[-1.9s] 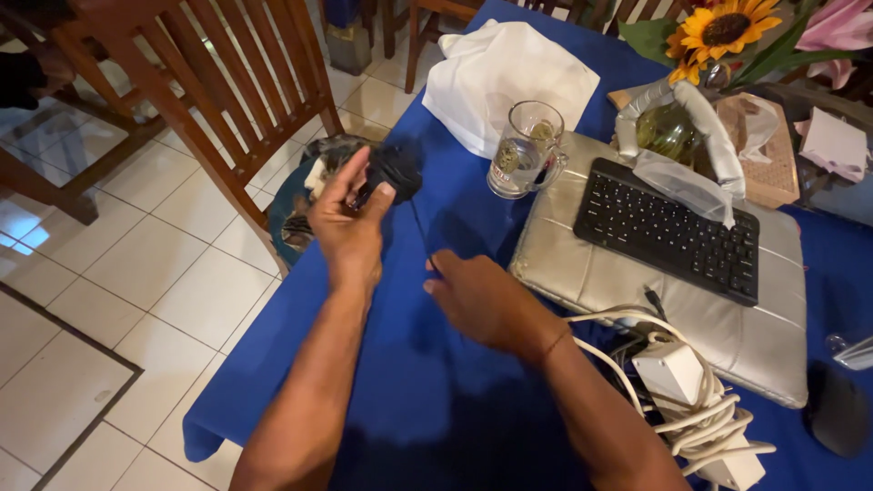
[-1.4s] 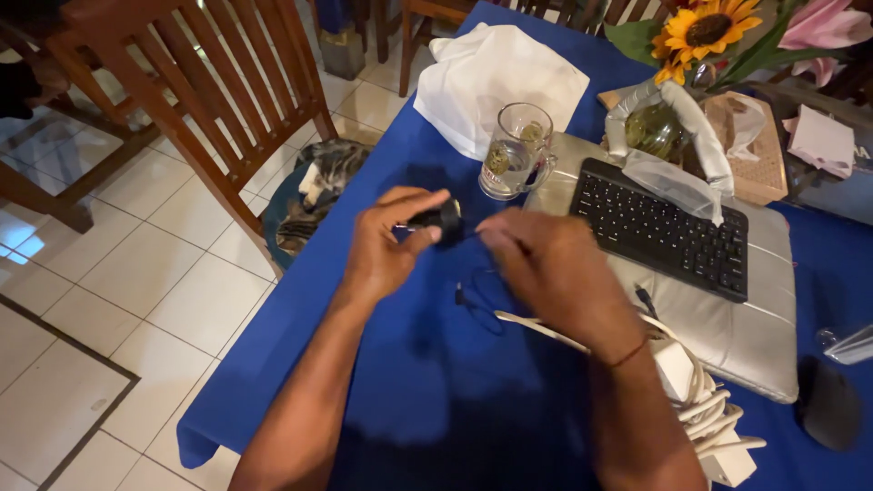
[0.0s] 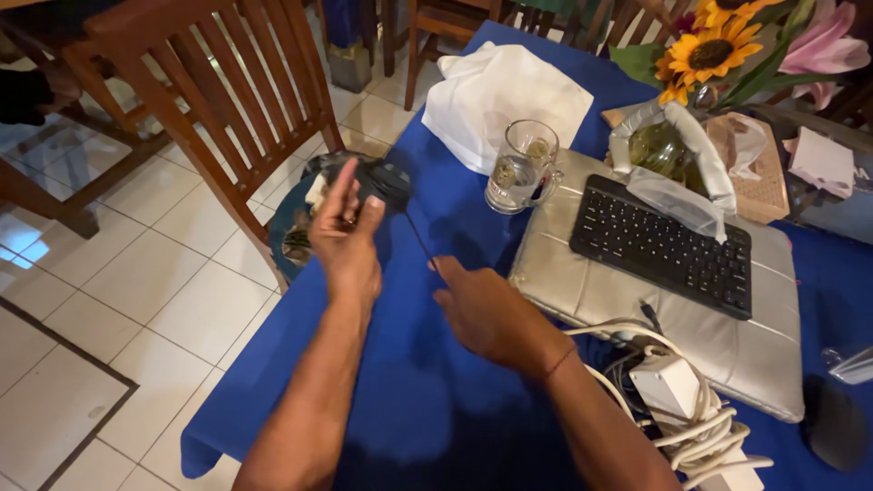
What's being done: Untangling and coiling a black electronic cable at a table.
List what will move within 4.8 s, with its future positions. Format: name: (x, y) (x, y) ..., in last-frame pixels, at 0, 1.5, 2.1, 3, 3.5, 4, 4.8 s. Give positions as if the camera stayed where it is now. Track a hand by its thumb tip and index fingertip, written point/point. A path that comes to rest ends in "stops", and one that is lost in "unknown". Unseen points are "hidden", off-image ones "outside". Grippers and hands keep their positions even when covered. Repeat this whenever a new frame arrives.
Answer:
black power adapter with cord: (381, 185) (402, 196) (390, 193) (457, 236) (467, 246) (461, 222) (449, 200)
left hand: (384, 200)/(352, 164) (389, 211)/(385, 169) (392, 202)/(361, 170) (452, 252)/(463, 209) (451, 269)/(470, 224) (452, 240)/(435, 184) (430, 218)/(414, 197)
right hand: (441, 299)/(439, 269) (450, 261)/(452, 247) (444, 281)/(448, 273) (488, 245)/(485, 242) (500, 217)/(499, 212) (497, 207)/(488, 211) (481, 228)/(490, 209)

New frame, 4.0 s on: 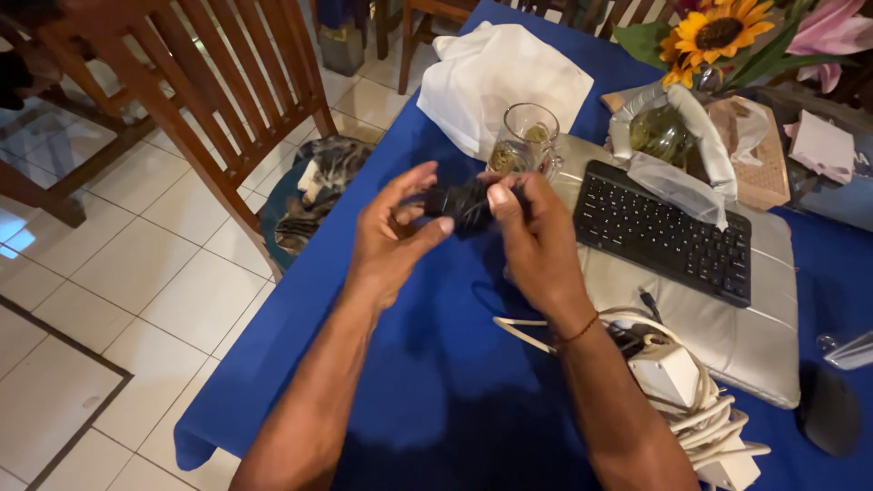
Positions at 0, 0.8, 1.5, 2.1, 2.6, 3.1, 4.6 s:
black power adapter with cord: (460, 206) (447, 183) (452, 195) (451, 199) (453, 207) (455, 228) (450, 234)
left hand: (450, 225)/(432, 166) (428, 202)/(411, 180) (442, 219)/(427, 164) (457, 224)/(437, 173) (460, 226)/(445, 181) (450, 231)/(448, 191) (456, 226)/(457, 208)
right hand: (498, 191)/(488, 194) (481, 213)/(490, 193) (486, 208)/(490, 196) (491, 216)/(487, 205) (489, 223)/(486, 212) (473, 247)/(472, 209) (481, 226)/(482, 216)

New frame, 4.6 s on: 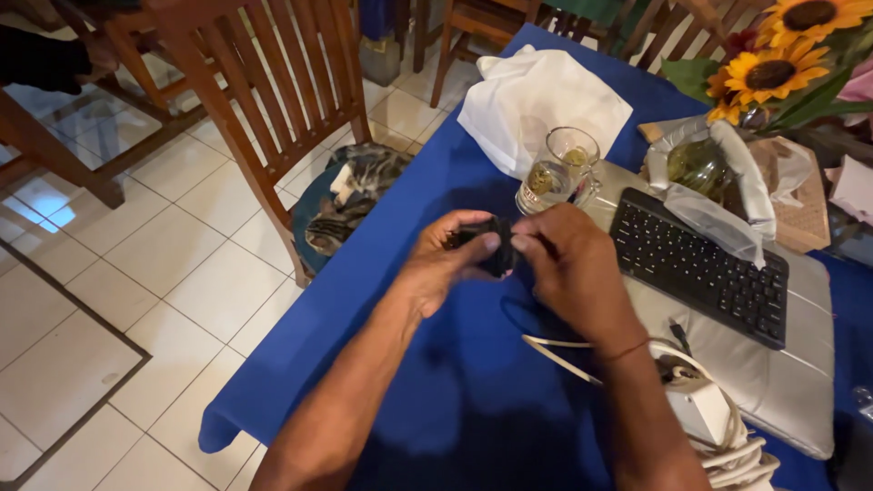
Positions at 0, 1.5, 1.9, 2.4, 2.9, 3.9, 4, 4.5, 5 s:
black power adapter with cord: (488, 245) (480, 260) (481, 264) (486, 258) (491, 267) stops
dark gray USB cable: (667, 371) (667, 371) (667, 371) (667, 371) (667, 371) (667, 371) (667, 371) (697, 379) (575, 261)
white power strip with cord: (723, 447) (723, 447) (723, 447) (723, 447) (723, 447) (774, 454) (795, 458) (762, 433) (773, 454)
left hand: (493, 238)/(494, 221) (496, 267)/(488, 210) (500, 283)/(481, 222) (496, 270)/(488, 232) (542, 280)/(535, 254) (630, 388)/(622, 379) (640, 388)/(630, 367) (649, 367)/(655, 350) (538, 226)/(548, 212)
right hand: (521, 241)/(523, 231) (470, 303)/(481, 231) (482, 300)/(486, 248) (483, 303)/(496, 234) (632, 332)/(628, 294) (723, 399)/(728, 356) (754, 419)/(746, 367) (736, 368)/(747, 326) (646, 282)/(605, 251)

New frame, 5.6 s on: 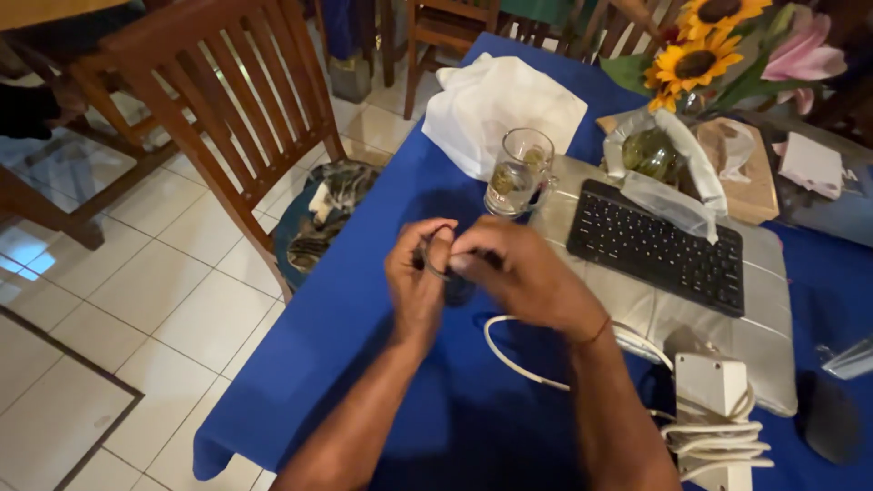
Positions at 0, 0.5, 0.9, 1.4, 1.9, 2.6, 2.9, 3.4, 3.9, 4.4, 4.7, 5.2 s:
dark gray USB cable: (443, 251) (441, 260) (493, 295) (493, 292) (483, 264) (462, 254) (433, 244) (444, 258) (445, 247) (415, 247) (413, 244) (433, 238)
left hand: (445, 231)/(450, 226) (440, 232)/(447, 226) (498, 306)/(507, 251) (499, 286)/(511, 269) (459, 254)/(471, 238) (439, 246)/(448, 211) (401, 239)/(403, 215) (417, 243)/(423, 217) (441, 246)/(447, 205) (378, 212)/(403, 195) (381, 216)/(402, 198) (418, 223)/(415, 201)
right hand: (455, 268)/(455, 259) (446, 280)/(458, 271) (490, 232)/(514, 219) (503, 221)/(501, 217) (577, 184)/(582, 196) (562, 199)/(563, 195) (540, 225)/(532, 209) (477, 240)/(461, 224) (465, 248)/(472, 258) (463, 226)/(473, 202) (447, 244)/(434, 226) (455, 230)/(449, 209)

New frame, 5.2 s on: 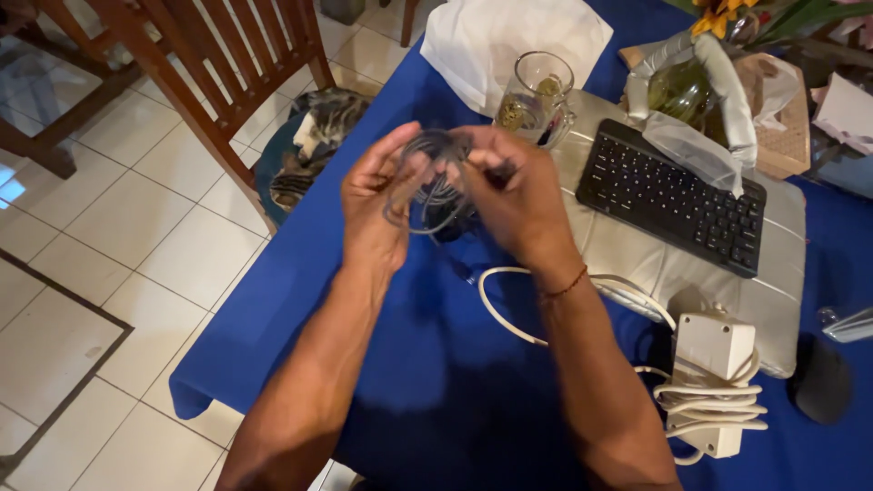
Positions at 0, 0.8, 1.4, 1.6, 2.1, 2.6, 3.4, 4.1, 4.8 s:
dark gray USB cable: (430, 175) (444, 172) (403, 157) (421, 170) (444, 181) (469, 240) (429, 295) (472, 278) (465, 297)
left hand: (413, 156)/(410, 130) (429, 159)/(435, 150) (387, 146)/(372, 116) (392, 153)/(390, 137) (408, 162)/(412, 146) (413, 171)/(408, 137) (446, 213)/(452, 212) (496, 247)/(510, 196) (493, 292)/(492, 278)
right hand: (457, 166)/(450, 141) (484, 151)/(478, 152) (614, 127)/(606, 132) (527, 175)/(509, 189) (461, 182)/(469, 168) (461, 205)/(454, 180) (441, 273)/(441, 273) (654, 112)/(648, 102) (770, 117)/(757, 121)

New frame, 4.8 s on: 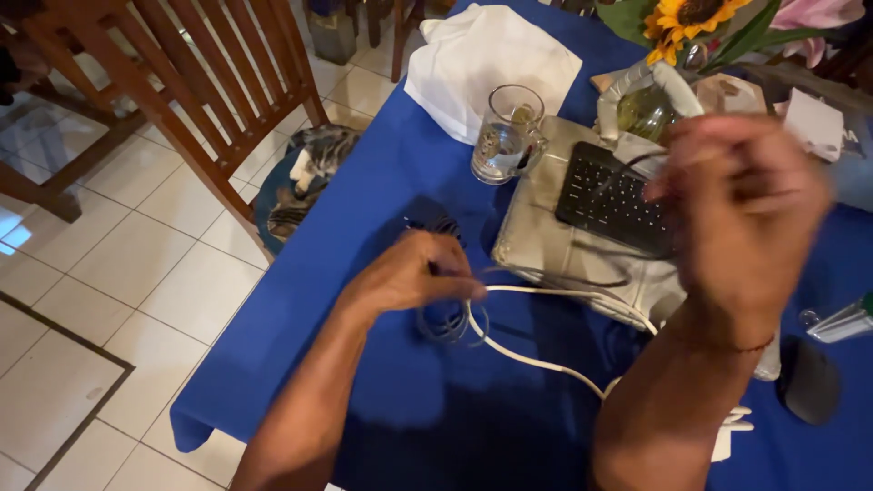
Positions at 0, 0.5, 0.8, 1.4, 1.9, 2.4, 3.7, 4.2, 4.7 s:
dark gray USB cable: (447, 314) (446, 311) (445, 302) (438, 299) (433, 301) (429, 301) (447, 319) (447, 306) (445, 309)
left hand: (477, 309)/(476, 296) (461, 255)/(475, 253) (446, 230)/(460, 238) (463, 235)/(477, 243) (461, 256)/(473, 260) (389, 182)/(390, 156) (449, 230)/(462, 255) (428, 197)/(436, 180) (425, 201)/(409, 194)
right hand: (698, 140)/(690, 143) (501, 218)/(498, 189) (665, 154)/(676, 138) (478, 241)/(470, 190) (535, 169)/(530, 158) (419, 231)/(423, 223) (462, 241)/(453, 224) (465, 201)/(456, 188) (442, 215)/(438, 198)

